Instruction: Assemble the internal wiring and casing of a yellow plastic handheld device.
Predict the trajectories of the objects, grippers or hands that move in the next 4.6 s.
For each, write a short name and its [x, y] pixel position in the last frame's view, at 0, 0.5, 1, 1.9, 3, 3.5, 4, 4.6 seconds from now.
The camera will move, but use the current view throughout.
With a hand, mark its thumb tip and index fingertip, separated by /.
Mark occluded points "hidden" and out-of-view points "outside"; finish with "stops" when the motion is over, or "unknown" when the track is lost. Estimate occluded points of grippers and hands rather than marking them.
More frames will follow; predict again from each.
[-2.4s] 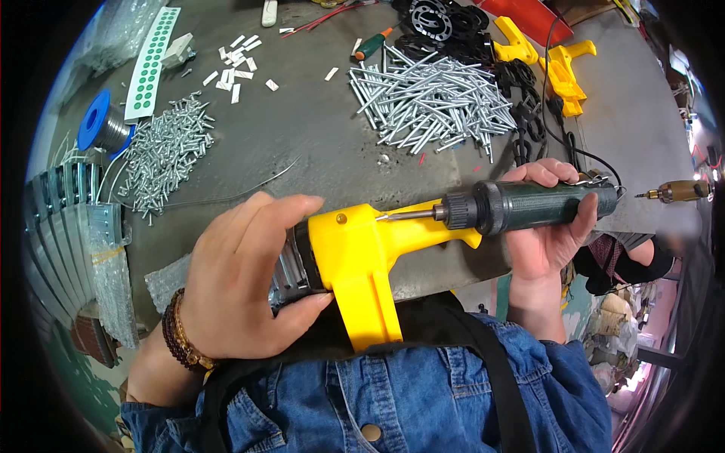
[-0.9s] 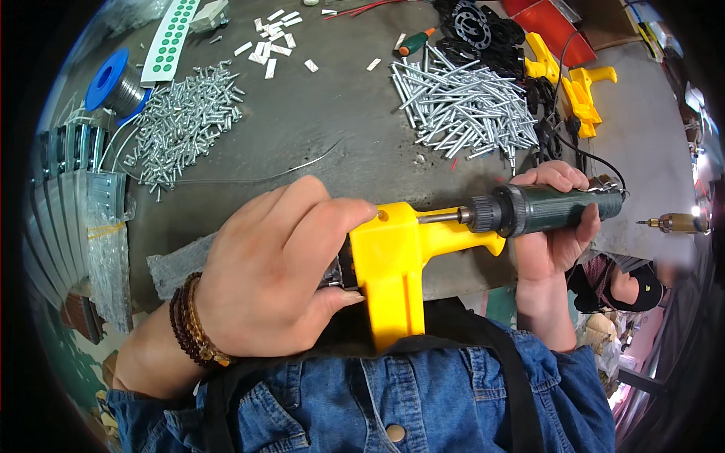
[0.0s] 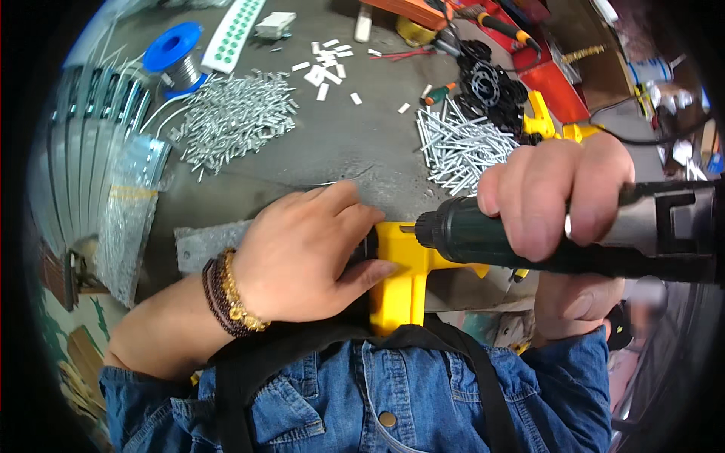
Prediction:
dark green electric screwdriver: [566, 232] [607, 175] [621, 184] [581, 208] stops
gold pneumatic screwdriver: [653, 270] [653, 270] [653, 270] [663, 262] [516, 243] [518, 239] stops
left hand: [379, 273]/[380, 216] [394, 264]/[384, 221] [368, 265]/[373, 221] [340, 274]/[370, 221] [343, 275]/[382, 208] [349, 276]/[395, 205] [353, 276]/[399, 200] [349, 273]/[399, 198]
right hand: [570, 347]/[604, 240] [587, 322]/[525, 241] [613, 194]/[604, 163] [694, 283]/[693, 274] [584, 234]/[569, 242] [583, 225]/[567, 235] [581, 221]/[568, 233] [580, 216]/[567, 229]

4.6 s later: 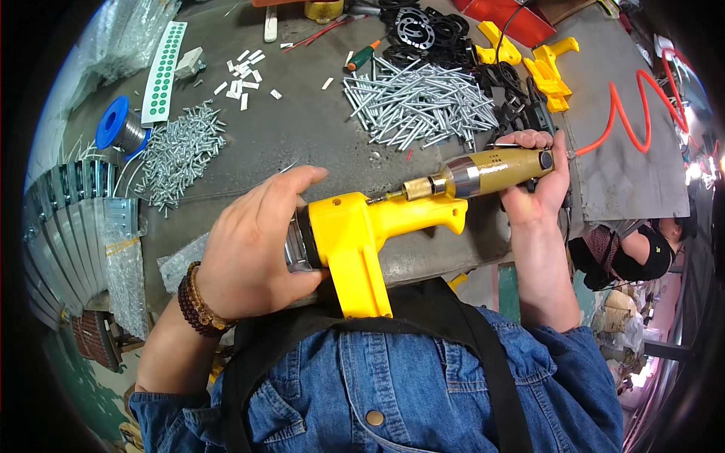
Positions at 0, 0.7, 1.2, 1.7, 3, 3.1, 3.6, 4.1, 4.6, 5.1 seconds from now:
assembled yellow device with bubble-wrapped plate: [342, 229] [339, 229] [340, 227] [436, 225] [376, 286] [380, 290] [354, 266] [360, 236] [240, 258] [247, 194]
gold pneumatic screwdriver: [493, 170] [490, 169] [493, 168] [569, 200] [658, 175] [663, 174] [672, 175] stops
left hand: [310, 263]/[321, 176] [310, 263]/[319, 177] [308, 265]/[311, 174] [300, 283]/[295, 221] [251, 312]/[286, 305] [255, 312]/[294, 312] [256, 305]/[256, 293] [255, 309]/[255, 262] [197, 364]/[226, 291] [216, 304]/[207, 256]
right hand: [560, 130]/[549, 148] [559, 127]/[545, 144] [567, 127]/[550, 144] [636, 185]/[623, 193] unknown

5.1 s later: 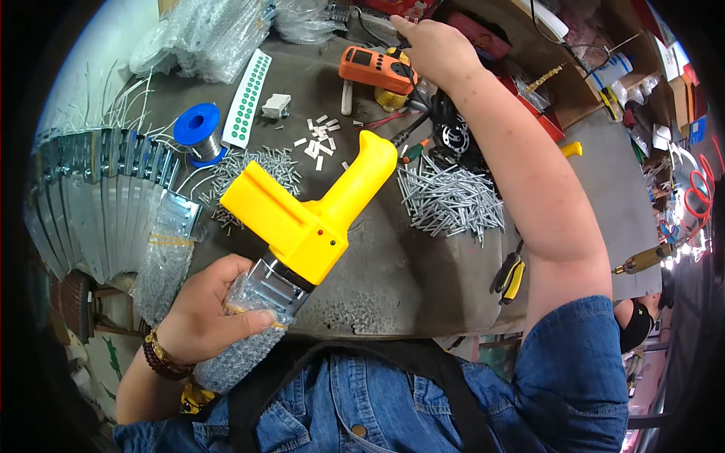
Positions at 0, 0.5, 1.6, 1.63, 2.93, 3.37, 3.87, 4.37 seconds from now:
assembled yellow device with bubble-wrapped plate: [308, 240] [314, 222] [316, 186] [316, 186] [289, 173] [293, 175] [293, 175] [251, 227]
bubble-wrapped heating plate with white wires: [167, 255] [167, 255] [174, 236] [174, 237] [307, 298] stops
left hand: [269, 321]/[265, 280] [269, 290]/[262, 252] [192, 244]/[171, 229] [193, 241]/[173, 228] [246, 234]/[236, 179] [249, 230]/[239, 177] [259, 228]/[240, 178] [226, 298]/[179, 239]
right hand: [401, 53]/[394, 23] [388, 55]/[396, 39] [404, 57]/[398, 45] [403, 58]/[397, 47] [384, 60]/[388, 54] [385, 60]/[388, 54] [386, 61]/[390, 54] outside/[424, 15]

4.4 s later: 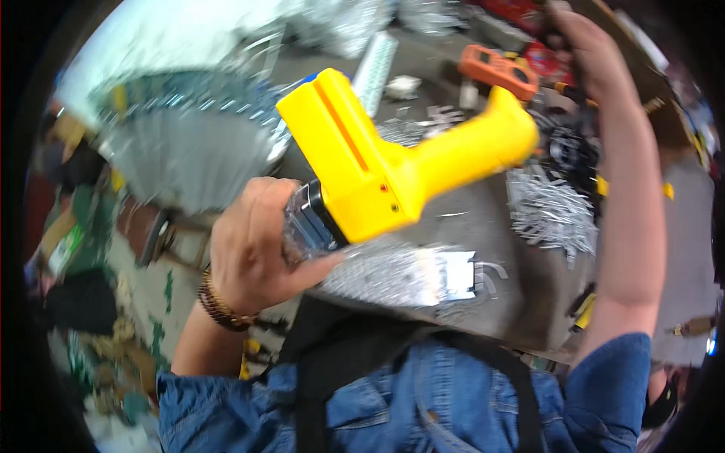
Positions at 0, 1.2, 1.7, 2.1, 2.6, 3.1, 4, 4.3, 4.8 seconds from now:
assembled yellow device with bubble-wrapped plate: [372, 195] [227, 322] hidden hidden hidden hidden hidden hidden hidden
bubble-wrapped heating plate with white wires: [402, 275] [402, 269] [408, 262] [388, 269] [386, 267] [407, 274] [413, 274] [424, 276] [446, 295]
black ring spacer with metal gasket: [568, 150] [568, 150] [568, 150] [568, 150] [576, 169] [475, 289] [455, 292] [463, 287] [466, 291]
yellow plastic handle casing half: [644, 222] [644, 222] [644, 222] [644, 222] [644, 222] [644, 222] [641, 216] [648, 226] [546, 258]
left hand: [329, 254]/[300, 189] [272, 351]/[263, 331] [413, 329]/[435, 295] [452, 303]/[472, 275] [482, 282]/[485, 277] [461, 306]/[490, 254] [448, 305]/[478, 265] [454, 307]/[482, 259] [511, 258]/[514, 219]
right hand: [549, 12]/[546, 27] [467, 355]/[474, 302] [491, 286]/[485, 261] [492, 294]/[498, 282] [573, 189]/[574, 170] [478, 306]/[484, 283] [641, 236]/[641, 221] [665, 238]/[669, 228] [572, 262]/[585, 228]

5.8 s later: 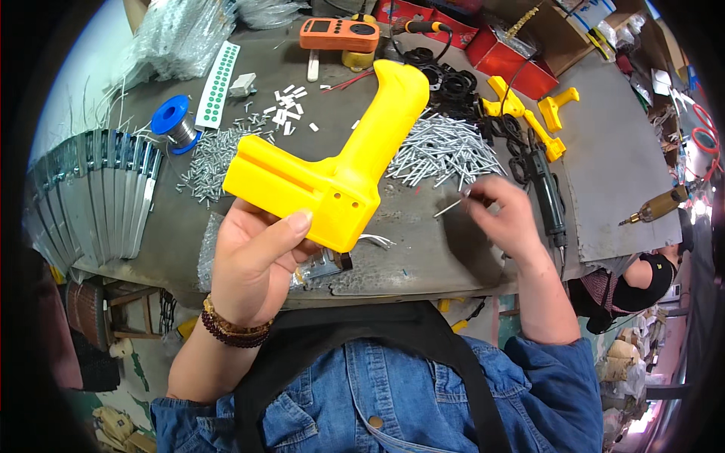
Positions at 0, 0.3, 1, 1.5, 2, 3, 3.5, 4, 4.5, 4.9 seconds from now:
dark green electric screwdriver: [547, 193] [547, 193] [547, 193] [547, 193] [547, 193] [547, 193] [547, 193] [595, 191] [525, 251] [511, 255]
bubble-wrapped heating plate with white wires: [292, 263] [292, 263] [292, 263] [292, 263] [292, 263] [270, 251] [269, 253] [292, 253] stops
black ring spacer with metal gasket: [343, 258] [343, 258] hidden hidden hidden [335, 244] hidden hidden hidden hidden
yellow plastic handle casing half: [340, 193] [327, 198] [359, 211] [369, 207] [371, 222] [396, 224] [422, 229] [437, 242] stops
long silver screw: [450, 207] [431, 223] [404, 184] [393, 195] [376, 222] [351, 262] [384, 255] [398, 269] stops
long silver screw: hidden hidden [400, 224] [432, 188] [402, 227] [347, 228] hidden hidden hidden hidden
left hand: [298, 214]/[296, 170] [307, 227]/[306, 177] [329, 266]/[312, 196] [333, 265]/[310, 207] [350, 267]/[317, 246] [350, 274]/[341, 211] [371, 263]/[376, 215] [390, 271]/[397, 231] stops
right hand: [468, 203]/[469, 194] [448, 222]/[445, 211] [405, 195]/[399, 180] [408, 209]/[420, 177] [405, 240]/[442, 221] [437, 249]/[418, 217] [420, 264]/[412, 232] [586, 191]/[582, 178] [566, 247]/[553, 224] [551, 249]/[539, 226]

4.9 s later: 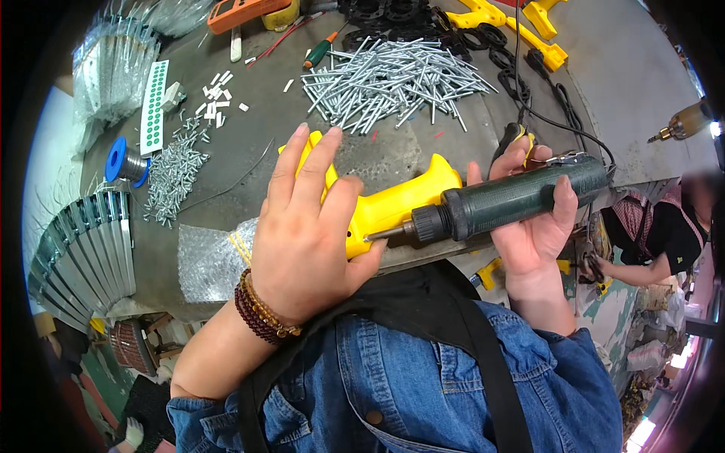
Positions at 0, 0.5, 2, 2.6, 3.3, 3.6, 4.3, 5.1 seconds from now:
dark green electric screwdriver: [510, 200] [498, 204] [532, 208] [517, 170] [513, 159] [502, 155] [528, 147] [590, 129]
bubble-wrapped heating plate with white wires: [227, 260] [245, 255] [259, 256] [274, 265] [253, 274] [254, 273] [249, 264] [249, 264]
black ring spacer with metal gasket: hidden [298, 247] [318, 245] [323, 255] [327, 250] [319, 252] stops
yellow plastic handle casing half: [360, 221] [335, 223] [356, 226] [360, 227] [371, 229] [364, 230] [355, 231] [355, 231]
white sheet of green stickers: [153, 106] [153, 106] [153, 106] [153, 106] [153, 106] [153, 106] [169, 75] [301, 195]
left hand: [364, 239]/[353, 191] [280, 293]/[296, 227] [309, 267]/[302, 177] [320, 227]/[309, 135] [340, 276]/[321, 133] [333, 274]/[315, 138] [150, 121]/[136, 59] [196, 249]/[206, 196]
right hand: [569, 184]/[549, 152] [558, 203]/[531, 154] [596, 210]/[575, 166] [573, 165]/[553, 132] [558, 155]/[541, 120] [549, 139]/[528, 113] [543, 98]/[546, 68] [413, 174]/[401, 110]

